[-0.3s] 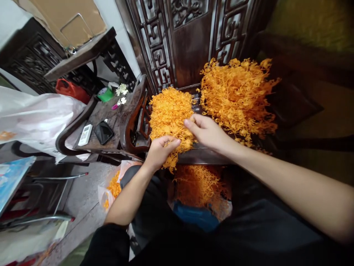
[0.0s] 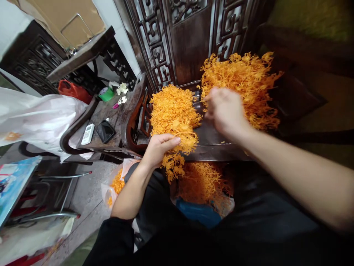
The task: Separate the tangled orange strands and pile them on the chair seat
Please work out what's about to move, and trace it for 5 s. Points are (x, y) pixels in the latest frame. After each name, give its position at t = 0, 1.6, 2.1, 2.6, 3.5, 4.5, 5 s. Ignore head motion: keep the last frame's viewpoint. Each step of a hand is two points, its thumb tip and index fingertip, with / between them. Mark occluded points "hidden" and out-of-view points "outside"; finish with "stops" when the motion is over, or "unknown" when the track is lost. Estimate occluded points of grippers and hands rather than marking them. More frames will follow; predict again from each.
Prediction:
bunch of tangled orange strands: (176, 154) (182, 140) (200, 160) (178, 149) (165, 157) (168, 147) (167, 152)
left hand: (181, 137)/(176, 146) (190, 132)/(185, 139) (208, 166)/(191, 171) (181, 133)/(182, 145) (162, 133)/(160, 151) (162, 129)/(165, 144) (160, 129)/(161, 144)
right hand: (215, 84)/(214, 99) (183, 125)/(190, 136) unknown

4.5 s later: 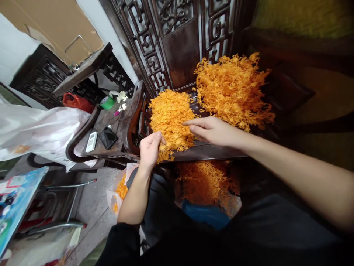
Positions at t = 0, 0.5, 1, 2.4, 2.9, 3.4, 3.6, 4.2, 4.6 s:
bunch of tangled orange strands: (168, 148) (167, 153) (167, 155) (182, 150) (182, 157) (178, 162) (177, 154) (177, 148) (177, 161)
left hand: (161, 132)/(164, 145) (159, 131)/(161, 145) (153, 129)/(153, 143) (181, 135)/(177, 134) (176, 138)/(169, 138) (176, 135)/(166, 139) (169, 129)/(162, 131) (170, 126)/(174, 129) (179, 135)/(172, 134)
right hand: (188, 130)/(185, 133) (193, 114)/(195, 121) unknown

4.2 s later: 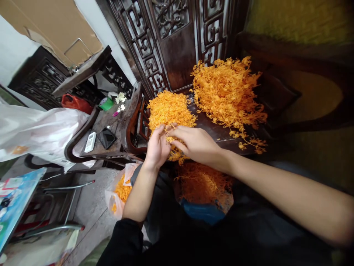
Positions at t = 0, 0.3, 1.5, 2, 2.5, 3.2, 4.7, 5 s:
bunch of tangled orange strands: (174, 146) (174, 158) (178, 143) (168, 143) (181, 145) (170, 153) (177, 148) (171, 174)
left hand: (167, 125)/(170, 127) (175, 133)/(169, 132) (176, 133)/(170, 127) (161, 126)/(154, 125) (174, 139)/(163, 135) (164, 144)/(156, 137) (186, 140)/(177, 133) (182, 140)/(169, 136)
right hand: (172, 139)/(167, 135) (179, 126)/(175, 124) (178, 135)/(172, 129) (181, 150)/(171, 151) (178, 136)/(177, 136) (204, 115)/(198, 115) (183, 130)/(186, 136) (208, 92)/(208, 96)

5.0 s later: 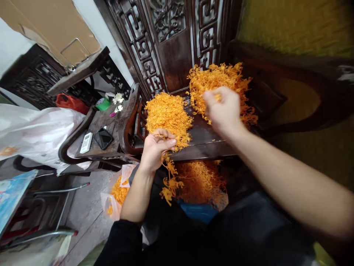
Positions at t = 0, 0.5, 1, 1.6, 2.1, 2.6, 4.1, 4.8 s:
bunch of tangled orange strands: (169, 174) (151, 164) (144, 162) (160, 154) (176, 144) (184, 150) (181, 166) (173, 147)
left hand: (180, 140)/(167, 136) (137, 137)/(131, 136) (131, 137)/(126, 136) (152, 129)/(148, 116) (171, 132)/(171, 129) (193, 154)/(187, 135) (186, 151)/(180, 161) (168, 130)/(168, 135)
right hand: (204, 95)/(205, 99) (174, 120)/(172, 121) (159, 141)/(151, 129) (162, 149)/(160, 140) (178, 134)/(175, 129) (183, 139)/(183, 136) (217, 90)/(222, 101) (180, 147)/(190, 145)

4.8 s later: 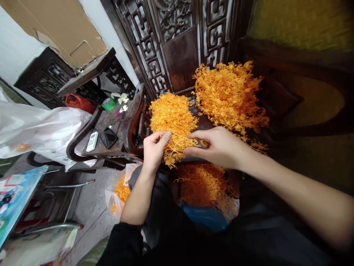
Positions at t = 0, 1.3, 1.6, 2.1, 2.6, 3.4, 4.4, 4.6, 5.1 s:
bunch of tangled orange strands: (176, 148) (189, 167) (189, 149) (186, 156) (177, 165) (182, 142) (178, 143) (177, 144) (155, 161)
left hand: (172, 131)/(172, 136) (184, 140)/(181, 147) (183, 136)/(181, 143) (174, 131)/(173, 140) (168, 135)/(169, 141) (180, 134)/(170, 139) (178, 137)/(177, 142) (177, 137)/(176, 141) (169, 144)/(165, 149)
right hand: (183, 148)/(194, 147) (226, 104)/(215, 107) (202, 123)/(189, 118) (175, 139)/(176, 132) (206, 105)/(205, 112) (181, 124)/(180, 128) (184, 125)/(174, 122) (175, 143)/(174, 134) (212, 118)/(213, 121)

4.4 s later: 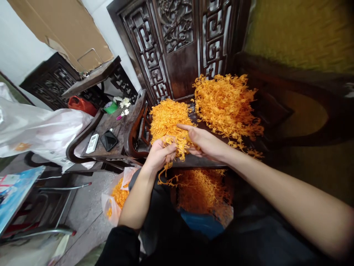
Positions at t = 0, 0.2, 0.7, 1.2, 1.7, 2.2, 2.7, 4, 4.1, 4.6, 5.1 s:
bunch of tangled orange strands: (177, 148) (176, 148) (155, 165) (173, 147) (170, 156) (180, 160) (208, 133) (182, 139) (181, 136) (186, 137) (177, 135)
left hand: (178, 142)/(176, 147) (177, 142)/(175, 146) (169, 149)/(165, 154) (171, 136)/(171, 136) (174, 139)/(170, 141) (192, 159)/(185, 167) (206, 186)/(209, 167) (186, 135)/(185, 137) (187, 133)/(184, 133) (186, 135)/(183, 140) (173, 134)/(171, 140)
right hand: (184, 131)/(174, 128) (175, 148)/(174, 139) (210, 125)/(211, 128) (180, 137)/(181, 140) (191, 128)/(189, 129) (186, 148)/(185, 153) (196, 136)/(209, 141) (183, 135)/(183, 135) (183, 133)/(180, 129) (186, 130)/(186, 128) (187, 124)/(182, 123)

